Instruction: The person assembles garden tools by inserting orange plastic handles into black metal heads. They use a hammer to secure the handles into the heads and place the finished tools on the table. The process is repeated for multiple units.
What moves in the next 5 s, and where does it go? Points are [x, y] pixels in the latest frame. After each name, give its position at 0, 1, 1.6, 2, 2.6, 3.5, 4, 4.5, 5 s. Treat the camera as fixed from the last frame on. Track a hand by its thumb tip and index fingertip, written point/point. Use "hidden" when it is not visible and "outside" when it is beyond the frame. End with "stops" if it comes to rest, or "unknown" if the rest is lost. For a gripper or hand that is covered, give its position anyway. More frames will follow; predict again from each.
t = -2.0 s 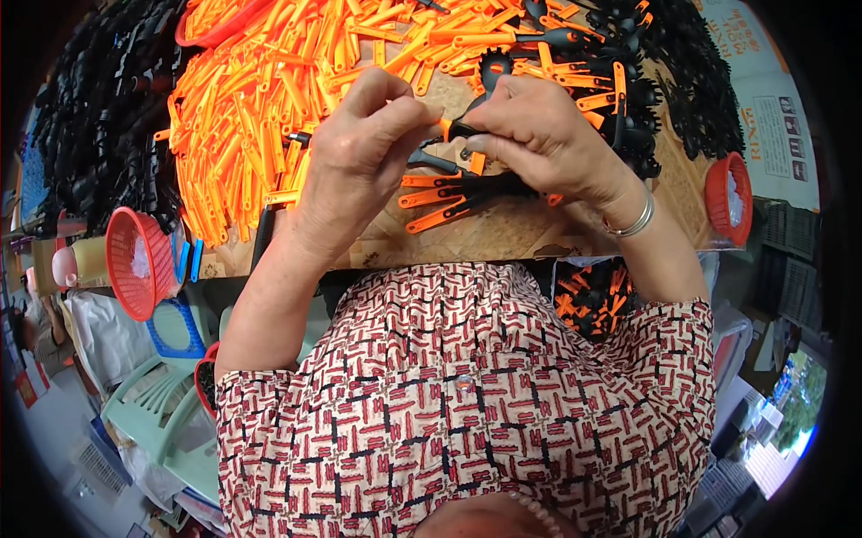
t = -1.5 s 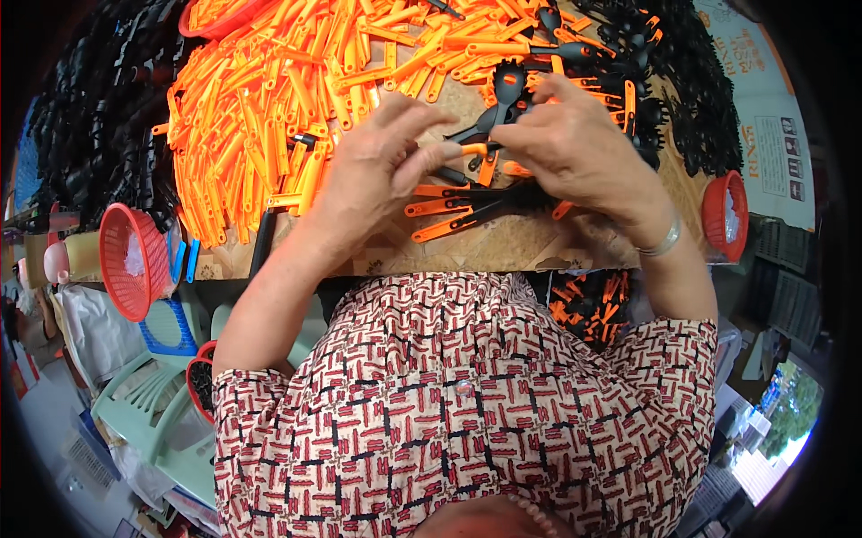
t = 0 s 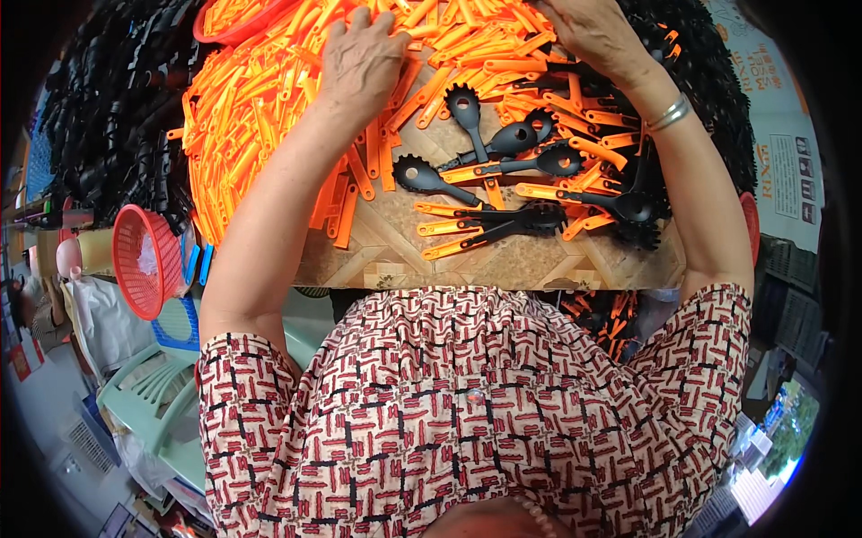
black pasta server head: hidden [552, 38] [520, 34] [538, 131] [496, 216] [501, 226] [554, 180] [550, 162] [550, 162]
orange plastic handle: hidden [409, 53] [442, 25] [461, 67] [431, 181] [440, 210] [477, 179] [463, 165] [463, 165]
left hand: [392, 48]/[402, 34] [425, 56]/[409, 44] [441, 27]/[457, 8] [466, 79]/[471, 57] [420, 191]/[433, 174] [433, 218]/[450, 191] [341, 60]/[362, 48] [337, 51]/[334, 42] [329, 63]/[326, 50]
right hand: [537, 7]/[546, 2] [550, 42]/[567, 47] [507, 62]/[485, 43] [518, 122]/[495, 123] [464, 201]/[460, 217] [469, 227]/[485, 223] [551, 182]/[545, 150] [559, 11]/[555, 1] outside

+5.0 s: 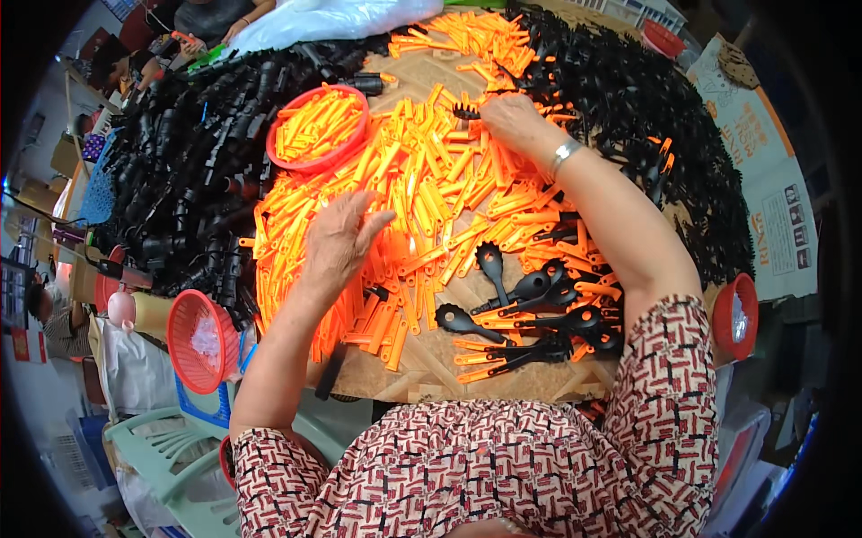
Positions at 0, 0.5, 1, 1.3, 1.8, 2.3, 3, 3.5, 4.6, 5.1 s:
black pasta server head: [471, 112] [592, 253] [552, 290] [543, 297] [546, 333] [513, 366] [502, 383] [498, 357] [501, 375] [496, 371]
orange plastic handle: hidden [476, 287] [482, 304] [483, 307] [491, 325] [467, 345] [467, 369] [459, 332] [462, 353] [461, 346]
left hand: [380, 213]/[377, 200] [474, 303]/[476, 284] [472, 312]/[479, 296] [477, 313]/[484, 299] [486, 325]/[483, 318] [458, 353]/[463, 341] [459, 378]/[454, 367] [446, 345]/[454, 327] [451, 358]/[460, 350] [437, 361]/[455, 351]
right hand: [493, 118]/[496, 123] [548, 265]/[542, 252] [516, 289]/[512, 276] [509, 296]/[504, 283] [512, 324]/[515, 308] [584, 347]/[525, 325] [484, 378]/[471, 383] [488, 355]/[478, 353] [480, 356]/[468, 364] [473, 368]/[480, 368]

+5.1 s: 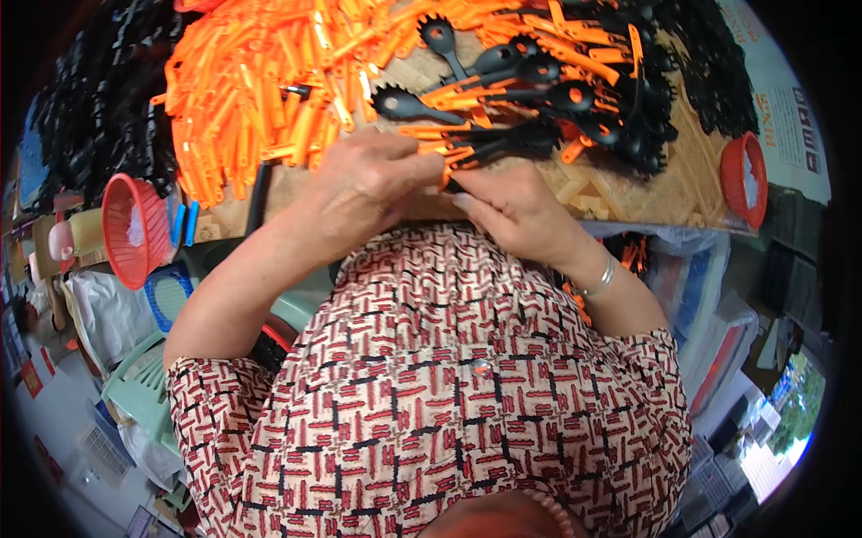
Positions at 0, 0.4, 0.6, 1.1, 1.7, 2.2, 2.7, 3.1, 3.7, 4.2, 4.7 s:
black pasta server head: [492, 204] [526, 142] [551, 105] [560, 106] [555, 146] stops
orange plastic handle: [439, 174] [437, 110] [479, 74] [486, 81] [475, 120] stops
orange plastic handle: hidden hidden hidden hidden hidden hidden hidden hidden [373, 39] [380, 65] [422, 75]
left hand: [405, 193]/[429, 176] [407, 89]/[415, 70] [316, 12]/outside outside [392, 76]/[411, 42] [273, 3]/outside outside [357, 14]/[369, 6] [373, 52]/[378, 31] [380, 75]/[382, 59] [418, 86]/[421, 68]
right hand: [458, 202]/[467, 202] [495, 145]/[482, 110] [544, 113]/[531, 77] [550, 115]/[557, 77] [532, 146]/[536, 102] [535, 151]/[535, 108] [535, 160]/[540, 115] [557, 167]/[575, 114] outside outside outside

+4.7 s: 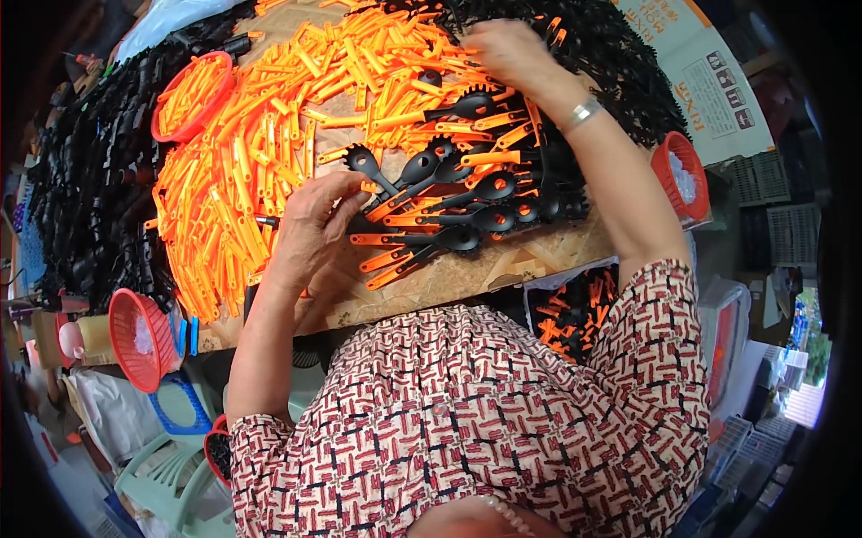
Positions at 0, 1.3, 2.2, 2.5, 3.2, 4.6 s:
black pasta server head: hidden [466, 84] [431, 217] [430, 226] [422, 296] [456, 199]
orange plastic handle: [364, 187] [372, 168] [361, 207] [367, 217] [368, 288] [398, 183]
left hand: [362, 197]/[361, 181] [366, 183]/[373, 160] [352, 220]/[358, 201] [360, 229]/[363, 208] [362, 300]/[364, 287] [283, 137]/[274, 127]
right hand: [480, 56]/[468, 47] [480, 103]/[486, 101] [410, 205]/[389, 203] [409, 213]/[388, 212] [414, 298]/[388, 288] [473, 218]/[471, 187]

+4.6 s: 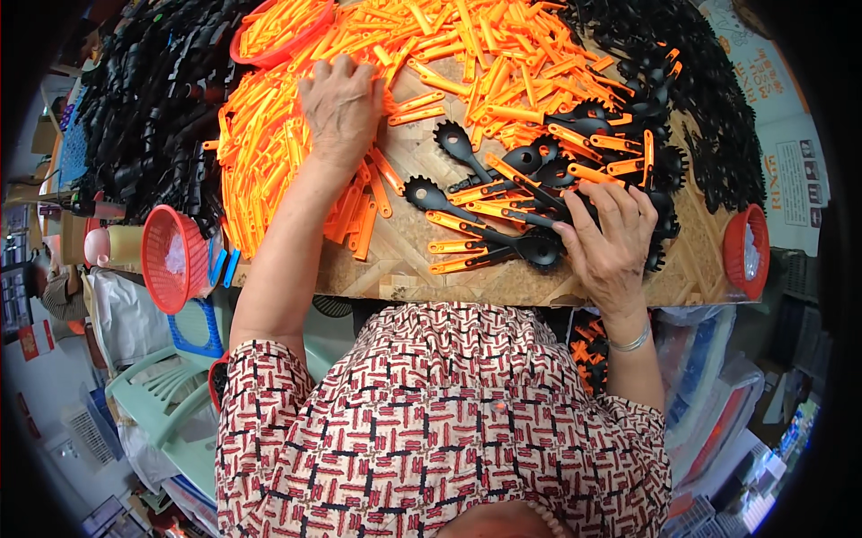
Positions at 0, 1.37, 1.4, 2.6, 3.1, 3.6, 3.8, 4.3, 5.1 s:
black pasta server head: [559, 204] [562, 212] [562, 212] hidden hidden [597, 138] [533, 252] [526, 288] [531, 300]
orange plastic handle: [504, 168] [493, 197] [493, 197] hidden hidden [551, 102] [481, 191] [496, 234] [503, 249]
orange handle cover: hidden hidden hidden hidden hidden [398, 143] [420, 163] [493, 228] [504, 249]
black pasta server head: [428, 196] [428, 196] [428, 196] [467, 125] [473, 120] stops
left hand: [380, 83]/[372, 70] [386, 131]/[390, 107] [388, 153]/[393, 131] [475, 126]/[463, 97] [382, 86]/[372, 78] [407, 150]/[395, 104] [429, 173]/[419, 122] [483, 239]/[506, 218] [497, 259]/[514, 246]
right hand: [565, 226]/[574, 196] [561, 226]/[576, 204] [550, 218]/[565, 193] [557, 120]/[562, 100] [519, 173]/[527, 165] [572, 132]/[575, 122] [515, 239]/[504, 225] [512, 265]/[504, 282] [515, 270]/[501, 276]

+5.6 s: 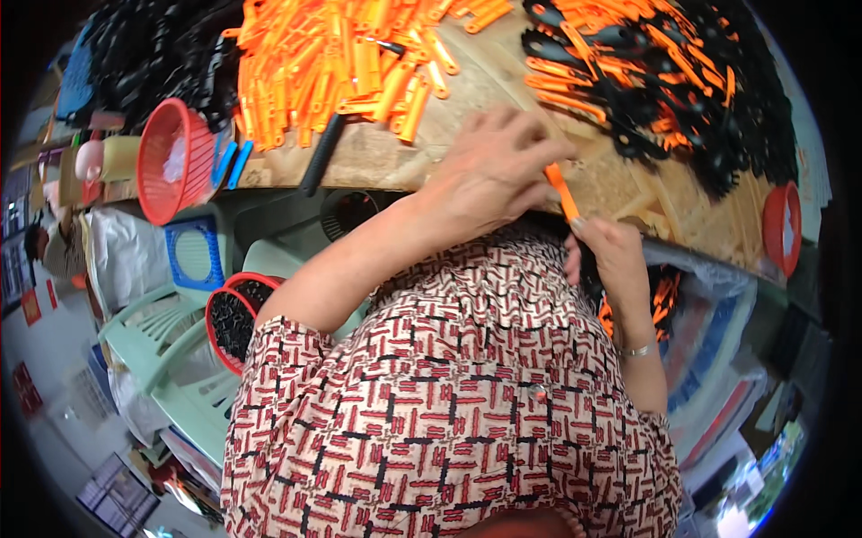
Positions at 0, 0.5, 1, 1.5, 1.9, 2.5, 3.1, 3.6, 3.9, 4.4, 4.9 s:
small mallet with black grip: [338, 121] [338, 96] [336, 65] [501, 200] [506, 194] [455, 95] [444, 70] [469, 94] [512, 121] [536, 130] [543, 143]
black pasta server head: [587, 258] [579, 259] [578, 263] [569, 267] [567, 262] hidden hidden hidden hidden hidden hidden
orange plastic handle: [562, 192] [560, 181] [556, 182] [551, 178] [550, 176] hidden hidden hidden hidden hidden hidden
orange handle cover: [562, 191] [560, 179] [556, 181] [551, 176] [551, 175] hidden hidden hidden hidden hidden hidden
orange handle cover: [415, 113] [415, 113] [415, 113] [415, 113] [415, 113] [463, 114] [488, 117] [528, 129] [555, 168] [557, 178] [555, 182]
black pasta server with orange handle: hidden hidden hidden [601, 116] [601, 116] [601, 116] [597, 165] [619, 152] [559, 212] stops
black pasta server with orange handle: [594, 70] [594, 70] [594, 70] [594, 70] [594, 70] [594, 70] [627, 126] [636, 131] stops
left hand: [542, 183]/[559, 149] [337, 110]/[318, 104] [335, 68]/[351, 69] [468, 228]/[510, 195] [458, 223]/[505, 188] [472, 122]/[449, 96] [488, 95]/[474, 89] [504, 105]/[502, 111] [546, 142]/[536, 146] [562, 157]/[545, 155] [559, 161]/[553, 140]
right hand: [575, 218]/[570, 245] [568, 212]/[555, 235] [567, 214]/[550, 233] [559, 212]/[540, 225] [558, 212]/[541, 229] [671, 196]/[678, 189] [608, 191]/[614, 174] [632, 171]/[631, 138] [557, 232]/[575, 229] [550, 220]/[547, 234] [555, 206]/[543, 227]

